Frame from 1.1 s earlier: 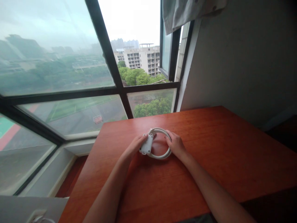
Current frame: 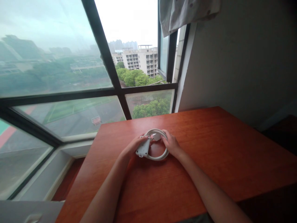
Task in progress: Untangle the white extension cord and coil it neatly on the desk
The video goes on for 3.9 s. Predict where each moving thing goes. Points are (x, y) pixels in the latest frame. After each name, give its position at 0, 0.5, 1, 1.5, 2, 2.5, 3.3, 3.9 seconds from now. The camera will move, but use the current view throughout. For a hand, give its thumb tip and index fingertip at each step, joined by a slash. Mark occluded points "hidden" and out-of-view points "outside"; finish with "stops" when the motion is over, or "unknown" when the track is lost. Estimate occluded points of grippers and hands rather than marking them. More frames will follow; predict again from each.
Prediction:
white extension cord: (154, 144) (155, 145) (156, 145) (158, 144) (158, 142) (158, 144) (158, 145) (178, 133)
left hand: (150, 138)/(152, 136) (150, 137)/(152, 137) (149, 147)/(146, 134) (157, 149)/(152, 133) (158, 150)/(152, 131) (150, 140)/(146, 135) (149, 140)/(149, 141) (148, 140)/(148, 141)
right hand: (163, 137)/(160, 132) (162, 137)/(160, 132) (164, 138)/(163, 135) (165, 138)/(165, 135) (166, 139)/(166, 133) (165, 137)/(168, 130) (168, 141)/(166, 131) (186, 129)/(186, 123)

